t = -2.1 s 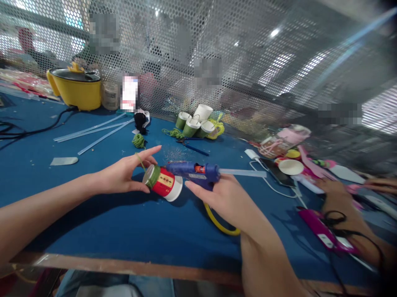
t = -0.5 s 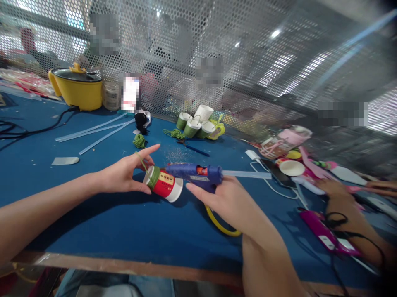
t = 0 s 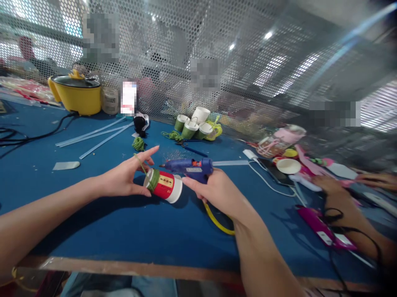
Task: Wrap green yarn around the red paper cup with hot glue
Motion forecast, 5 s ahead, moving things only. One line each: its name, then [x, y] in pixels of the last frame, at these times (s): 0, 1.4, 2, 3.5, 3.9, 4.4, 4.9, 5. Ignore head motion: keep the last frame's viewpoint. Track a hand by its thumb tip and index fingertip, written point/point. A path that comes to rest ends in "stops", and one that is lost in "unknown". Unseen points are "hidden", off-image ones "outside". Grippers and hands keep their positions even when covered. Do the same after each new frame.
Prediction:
red paper cup: [164, 186] [165, 189] [169, 198] stops
blue hot glue gun: [192, 169] hidden [200, 167] stops
left hand: [151, 194]/[157, 147] [156, 197]/[162, 167] [157, 206]/[165, 180] [161, 206]/[163, 183] [160, 209]/[164, 184] [160, 208]/[166, 184] [163, 205]/[163, 183] [164, 203]/[162, 184]
right hand: [183, 178]/[188, 182] [162, 168]/[165, 174] [163, 171]/[168, 177] [167, 172]/[171, 182] stops

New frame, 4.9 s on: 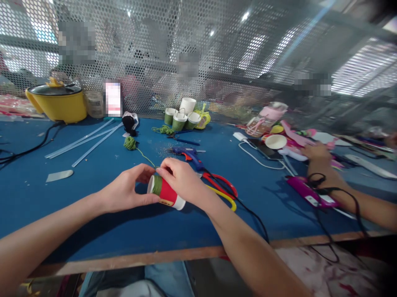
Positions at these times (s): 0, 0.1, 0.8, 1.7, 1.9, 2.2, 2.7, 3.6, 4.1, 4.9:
red paper cup: [166, 191] [166, 191] [167, 194] [167, 184] [166, 183] [163, 180] [158, 177] [156, 178] [159, 181] [160, 182]
blue hot glue gun: [189, 155] [189, 155] [189, 155] [189, 155] [189, 153] [195, 138] [186, 162] [183, 172] [187, 167] [189, 165]
left hand: [160, 197]/[157, 177] [160, 194]/[157, 178] [159, 195]/[159, 178] [157, 186]/[143, 141] [156, 187]/[144, 141] [153, 185]/[144, 141] [150, 180]/[142, 139] [151, 181]/[144, 140] [150, 185]/[146, 140] [149, 187]/[149, 143]
right hand: [159, 168]/[163, 175] [158, 168]/[163, 176] [157, 164]/[160, 170] [190, 145]/[190, 150] [192, 160]/[191, 158] [192, 154]/[192, 148] [187, 175]/[182, 178] [185, 179]/[181, 182] [188, 179]/[183, 181] [189, 177]/[181, 177]

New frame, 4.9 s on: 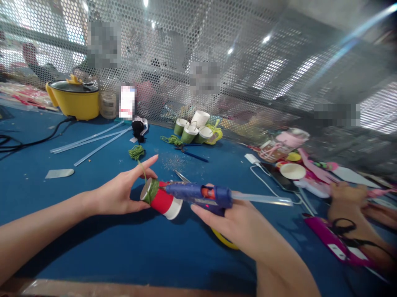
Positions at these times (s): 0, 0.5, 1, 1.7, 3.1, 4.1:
blue hot glue gun: [202, 196] [201, 192] [202, 193] [200, 202] [206, 163] [204, 172]
right hand: [195, 201]/[185, 198] [193, 199]/[186, 194] [197, 197]/[186, 199] [194, 205]/[187, 212] [195, 171]/[200, 177] [153, 178]/[155, 186]

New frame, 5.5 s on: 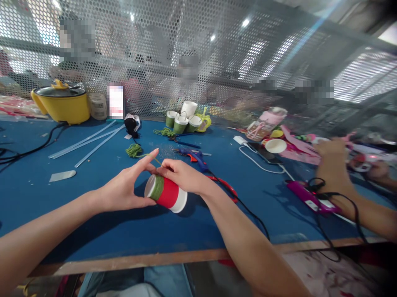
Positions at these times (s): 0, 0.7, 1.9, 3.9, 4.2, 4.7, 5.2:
red paper cup: [166, 193] [172, 201] [168, 185] [167, 182] [166, 182] [164, 183] [169, 188]
green yarn bundle: [134, 150] [135, 153] [150, 127] stops
left hand: [155, 198]/[158, 149] [135, 163]/[135, 152] [161, 165]/[155, 171] [165, 176]/[163, 155] [162, 181]/[160, 169] [160, 183]/[160, 174] [162, 189]/[164, 173]
right hand: [155, 168]/[165, 176] [156, 175]/[168, 181] [161, 163]/[166, 171] [160, 161]/[163, 166] [160, 163]/[163, 167] [158, 164]/[161, 168] [152, 160]/[157, 164]

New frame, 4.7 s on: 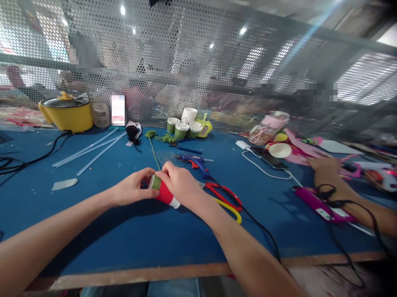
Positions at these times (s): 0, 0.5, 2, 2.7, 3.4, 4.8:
red paper cup: [164, 191] [169, 196] [166, 185] [162, 181] stops
blue hot glue gun: [195, 163] [195, 163] [195, 163] [196, 153] [187, 171] [188, 178]
left hand: [160, 191]/[161, 181] [162, 198]/[164, 181] [159, 190]/[154, 154] [156, 187]/[152, 150] [153, 182]/[148, 148] [152, 184]/[151, 148]
right hand: [158, 171]/[161, 176] [152, 168]/[156, 172] [195, 155]/[193, 158] [190, 165]/[193, 167] [183, 179]/[182, 185] [185, 184]/[181, 186]

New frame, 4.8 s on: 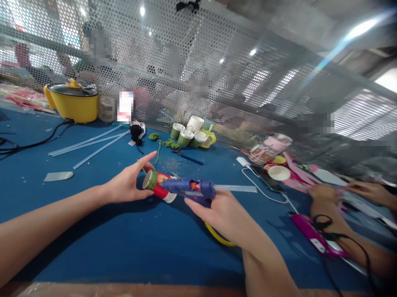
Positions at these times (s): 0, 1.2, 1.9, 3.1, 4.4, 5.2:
blue hot glue gun: [191, 189] [196, 181] [195, 179] [191, 191] [192, 162] hidden
right hand: [187, 195]/[182, 196] [190, 189]/[199, 205] [189, 188]/[191, 198] [187, 199]/[187, 206] [188, 166]/[191, 175] [158, 169]/[158, 174]

